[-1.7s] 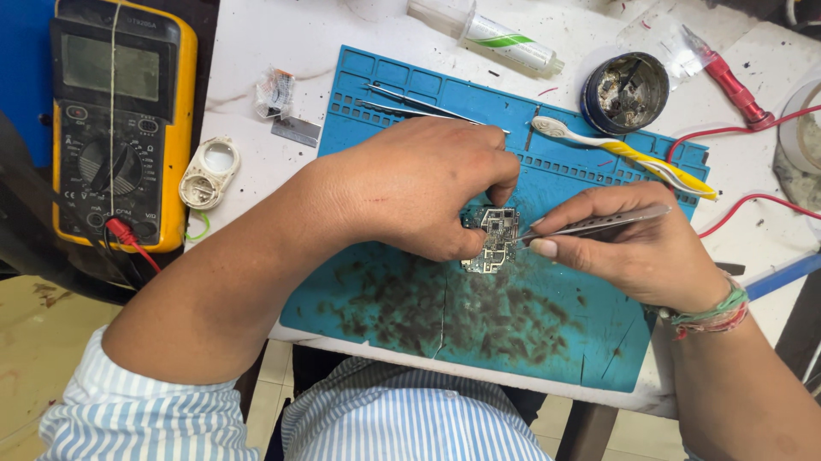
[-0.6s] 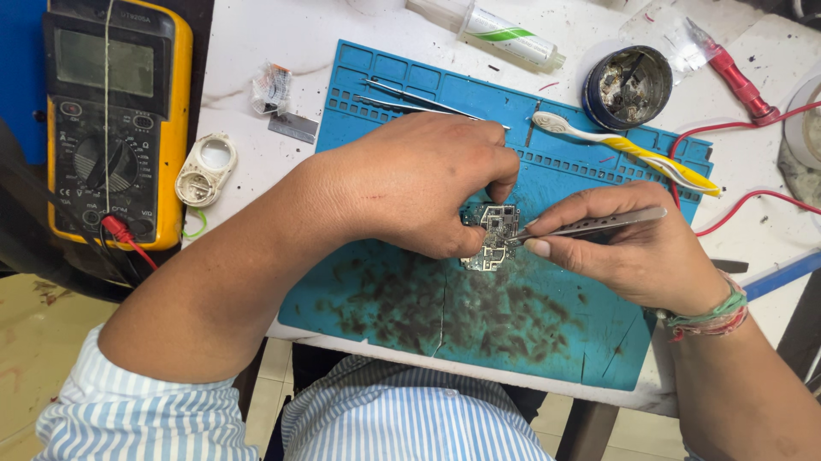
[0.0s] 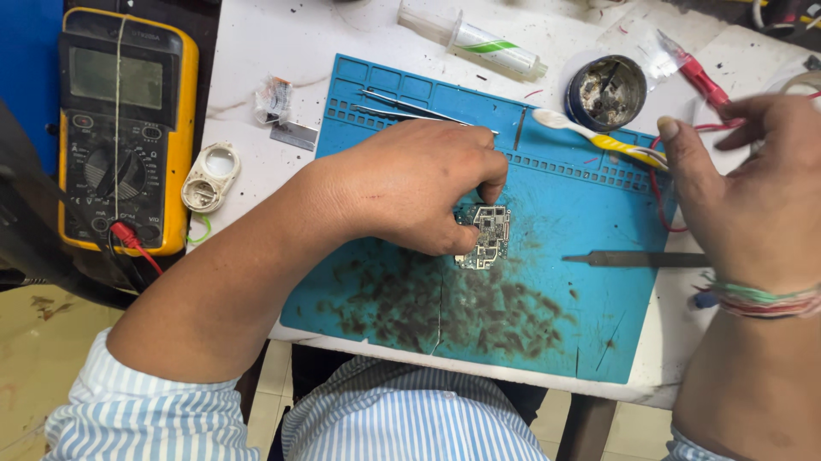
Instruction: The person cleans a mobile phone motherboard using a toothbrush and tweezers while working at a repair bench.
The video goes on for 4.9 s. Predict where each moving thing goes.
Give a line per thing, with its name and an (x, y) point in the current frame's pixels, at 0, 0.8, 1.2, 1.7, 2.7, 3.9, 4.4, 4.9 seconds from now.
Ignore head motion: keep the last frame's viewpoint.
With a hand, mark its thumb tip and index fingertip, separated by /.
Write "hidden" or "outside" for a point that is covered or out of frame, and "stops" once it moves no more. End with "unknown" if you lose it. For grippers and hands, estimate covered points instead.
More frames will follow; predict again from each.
yellow and white toothbrush: (618, 146) (664, 175) (570, 230) (570, 238) (550, 241) (586, 220) (565, 233) (548, 243)
perforated metal tweezers: (608, 180) (649, 117) stops
phone motherboard: (482, 236) (481, 237) (479, 237) (479, 237) (482, 233) (493, 223) stops
left hand: (467, 242)/(479, 199) (463, 244)/(477, 200) (462, 247)/(477, 200) (452, 264)/(477, 201) (447, 260)/(475, 197) (459, 251)/(492, 188) stops
right hand: (660, 145)/(697, 151) (636, 193)/(621, 175) (561, 243)/(561, 227) (556, 252)/(558, 240) (555, 253)/(550, 237) (566, 233)/(570, 225) (561, 242)/(557, 228) (553, 252)/(552, 236)

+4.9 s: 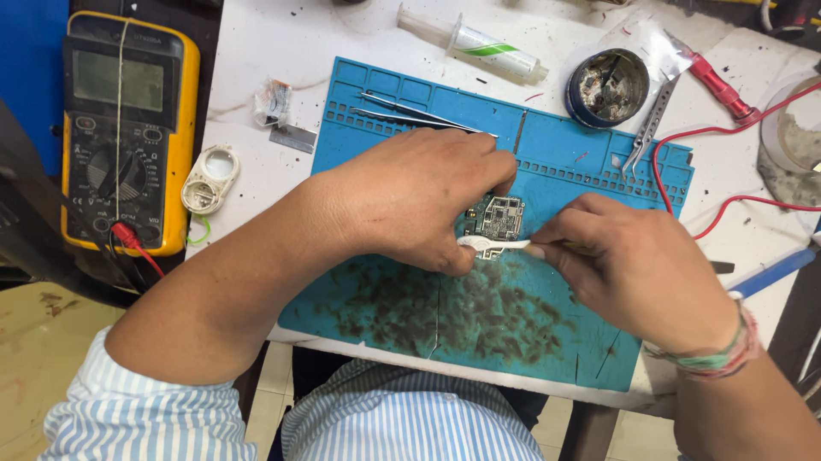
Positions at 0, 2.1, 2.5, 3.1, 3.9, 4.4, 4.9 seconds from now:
yellow and white toothbrush: (549, 245) (549, 227) (557, 230) (557, 237) (555, 241) (550, 247) (548, 237)

